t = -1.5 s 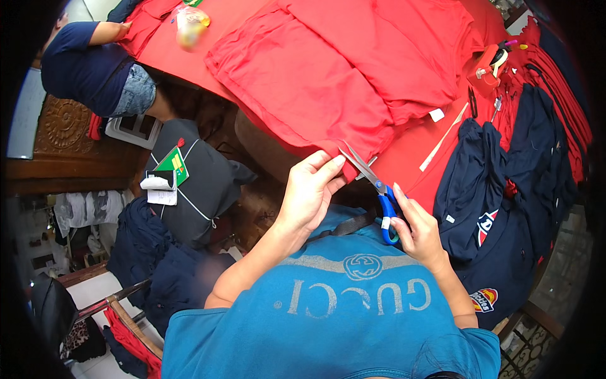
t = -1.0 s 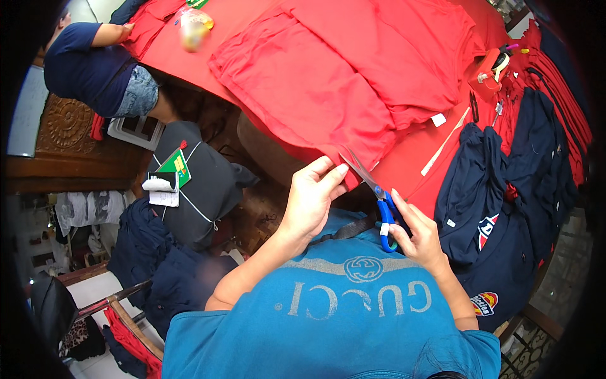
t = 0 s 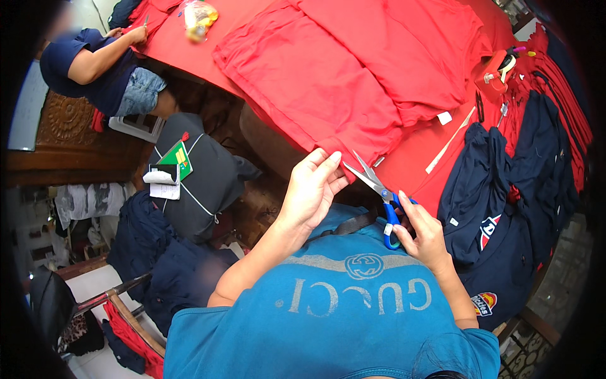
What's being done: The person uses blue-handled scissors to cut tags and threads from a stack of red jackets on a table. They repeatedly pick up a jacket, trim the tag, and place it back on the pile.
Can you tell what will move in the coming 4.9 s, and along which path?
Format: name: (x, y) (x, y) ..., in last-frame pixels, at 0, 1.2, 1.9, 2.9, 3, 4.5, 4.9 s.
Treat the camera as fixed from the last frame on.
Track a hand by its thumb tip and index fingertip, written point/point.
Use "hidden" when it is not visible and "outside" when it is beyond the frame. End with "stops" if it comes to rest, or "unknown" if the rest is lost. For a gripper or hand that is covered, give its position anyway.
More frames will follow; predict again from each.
blue-handled scissors: (386, 197) (365, 181) (362, 173) (351, 162) (350, 160) (348, 144) (373, 166)
red jacket: (315, 87) (305, 95) (304, 89) (297, 79) (297, 77) (297, 79) (303, 84)
left hand: (335, 156)/(342, 148) (323, 159)/(324, 148) (331, 160)/(331, 142) (318, 138)/(315, 123) (319, 138)/(317, 122) (323, 142)/(331, 135) (319, 142)/(327, 131)
right hand: (395, 228)/(400, 193) (377, 211)/(378, 177) (373, 199)/(372, 165) (369, 185)/(363, 151) (368, 182)/(361, 149) (363, 162)/(350, 144) (384, 199)/(387, 160)

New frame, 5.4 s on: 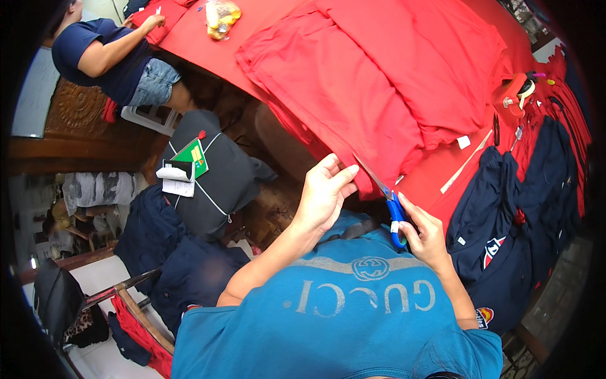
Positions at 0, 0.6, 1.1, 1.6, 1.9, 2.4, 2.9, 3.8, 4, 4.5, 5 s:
blue-handled scissors: (390, 198) (382, 158) (362, 138) (362, 152) (362, 153) (358, 147) (349, 135) (338, 102) (327, 106) (322, 101) (317, 92)
red jacket: (334, 99) (328, 103) (325, 93) (322, 86) (321, 85) (319, 83) (315, 76) (316, 75) (316, 70) (310, 67) (308, 60)
left hand: (353, 168)/(355, 153) (329, 145)/(338, 146) (328, 127)/(330, 128) (323, 128)/(325, 111) (328, 129)/(328, 112) (326, 129)/(324, 106) (315, 114)/(314, 91) (289, 87)/(291, 80) (291, 86)/(294, 76) (287, 83)/(289, 69) (282, 71)/(284, 57)
right hand: (401, 225)/(401, 194) (386, 191)/(392, 154) (363, 163)/(366, 131) (375, 185)/(378, 147) (374, 184)/(374, 151) (371, 177)/(367, 148) (362, 164)/(359, 138) (344, 128)/(343, 98) (339, 131)/(339, 103) (335, 127)/(332, 104) (329, 117)/(328, 91)

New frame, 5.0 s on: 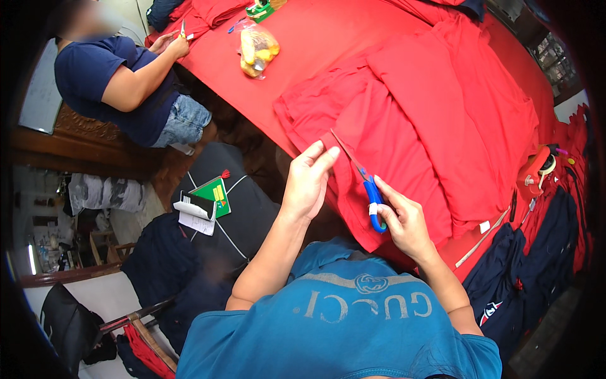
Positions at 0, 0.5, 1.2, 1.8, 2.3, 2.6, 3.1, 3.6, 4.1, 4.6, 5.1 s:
blue-handled scissors: (367, 180) (371, 180) (373, 179) (375, 175) (376, 182) (392, 177) (379, 175) (382, 180) (379, 174) (394, 172) (373, 180)
left hand: (337, 156)/(339, 135) (346, 165)/(346, 139) (352, 168)/(350, 139) (349, 157)/(352, 137) (353, 159)/(353, 143) (336, 138)/(339, 135) (346, 147)/(350, 142) (342, 142)/(339, 126) (346, 145)/(340, 125) (340, 140)/(330, 114) (337, 147)/(318, 112)
right hand: (377, 209)/(378, 180) (381, 209)/(382, 179) (383, 209)/(386, 178) (380, 207)/(388, 173) (391, 205)/(382, 183) (393, 207)/(397, 174) (387, 205)/(390, 173) (390, 213)/(397, 180) (387, 206)/(391, 175) (400, 206)/(395, 176) (379, 210)/(384, 180)

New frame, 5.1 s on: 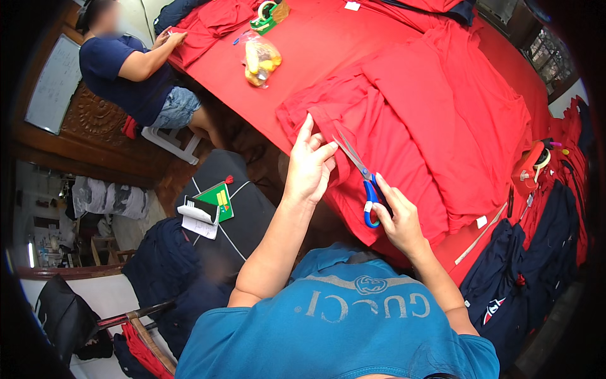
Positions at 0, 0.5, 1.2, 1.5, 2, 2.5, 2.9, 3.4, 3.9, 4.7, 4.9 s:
blue-handled scissors: (368, 177) (366, 177) (370, 178) (369, 169) (368, 165) (399, 170) (465, 236) (485, 262) (462, 181) (429, 260) (434, 261)
red jacket: (365, 144) (364, 145) (365, 145) (366, 143) (365, 144) (355, 150) (372, 162) (441, 133) (445, 125) stops
left hand: (333, 146)/(315, 115) (333, 145)/(314, 115) (318, 123)/(319, 117) (336, 137)/(335, 123) (344, 143)/(343, 126) (287, 114)/(278, 103) (300, 83)/(297, 79) (425, 89)/(418, 77) (377, 231)/(364, 231) (373, 231)/(361, 234) (374, 234)/(372, 239)
right hand: (375, 205)/(378, 177) (376, 203)/(375, 176) (377, 205)/(382, 176) (376, 199)/(381, 168) (377, 194)/(379, 165) (404, 201)/(403, 170) (456, 262)/(471, 229) (472, 281)/(489, 259) (462, 197)/(471, 179) (422, 280)/(434, 257) (426, 283)/(438, 258)

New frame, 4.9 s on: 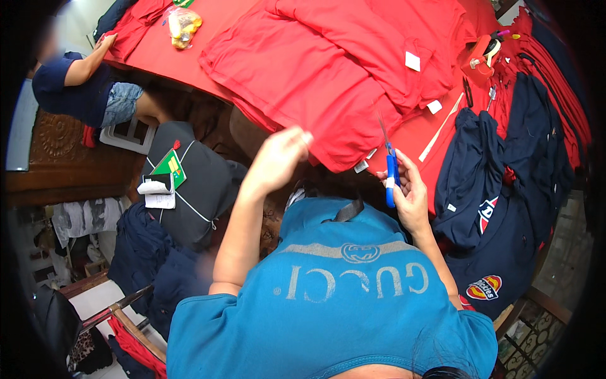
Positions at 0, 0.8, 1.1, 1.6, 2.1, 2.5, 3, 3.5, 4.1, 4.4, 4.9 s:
blue-handled scissors: (390, 157) (369, 171) (370, 168) (374, 167) (390, 149) (394, 155) (289, 89) (259, 81) (259, 77) (252, 80) (258, 76)
red jacket: (303, 93) (305, 83) (304, 80) (304, 81) (304, 91) (305, 93) (297, 81) (286, 68) (282, 64) stops
left hand: (299, 129)/(302, 138) (325, 123)/(329, 112) (332, 127)/(334, 110) (339, 130)/(346, 116) (342, 134)/(352, 131) (212, 74)/(225, 66) (233, 82)/(232, 75) (228, 75)/(228, 64) (230, 72)/(227, 59) (219, 72)/(219, 60) (228, 73)/(223, 58)
right hand: (389, 185)/(394, 153) (375, 204)/(383, 172) (377, 201)/(384, 167) (383, 197)/(388, 164) (385, 178)/(395, 145) (403, 179)/(400, 149) (304, 112)/(299, 80) (276, 98)/(267, 74) (273, 93)/(268, 72) (267, 101)/(262, 73) (272, 94)/(267, 71)

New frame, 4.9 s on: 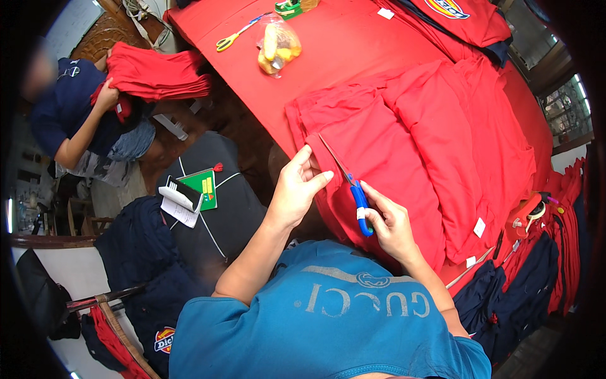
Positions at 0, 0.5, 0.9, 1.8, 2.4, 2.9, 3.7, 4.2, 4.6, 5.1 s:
blue-handled scissors: (354, 185) (358, 187) (361, 189) (411, 268) (444, 274) (397, 287) (413, 255) (397, 293) (399, 303) (400, 312)
red jacket: (373, 163) (375, 161) (374, 164) (379, 184) (452, 183) stops
red jacket: hidden hidden hidden hidden (388, 210) (376, 186) (372, 203) (377, 213) (375, 218) (385, 225)
left hand: (331, 174)/(328, 144) (324, 161)/(328, 143) (320, 156)/(328, 150) (323, 137)/(314, 132) (390, 180)/(388, 155) (310, 84)/(309, 89) (318, 88)/(307, 75) (364, 273)/(358, 266) (364, 277)/(356, 274) (378, 297)/(375, 291)
right hand: (361, 214)/(365, 185) (369, 212)/(368, 186) (368, 221)/(376, 188) (409, 282)/(421, 248) (427, 297)/(448, 275) (403, 299)/(411, 280) (402, 274)/(413, 254) (390, 311)/(400, 290) (391, 324)/(400, 303) (392, 335)/(404, 310)

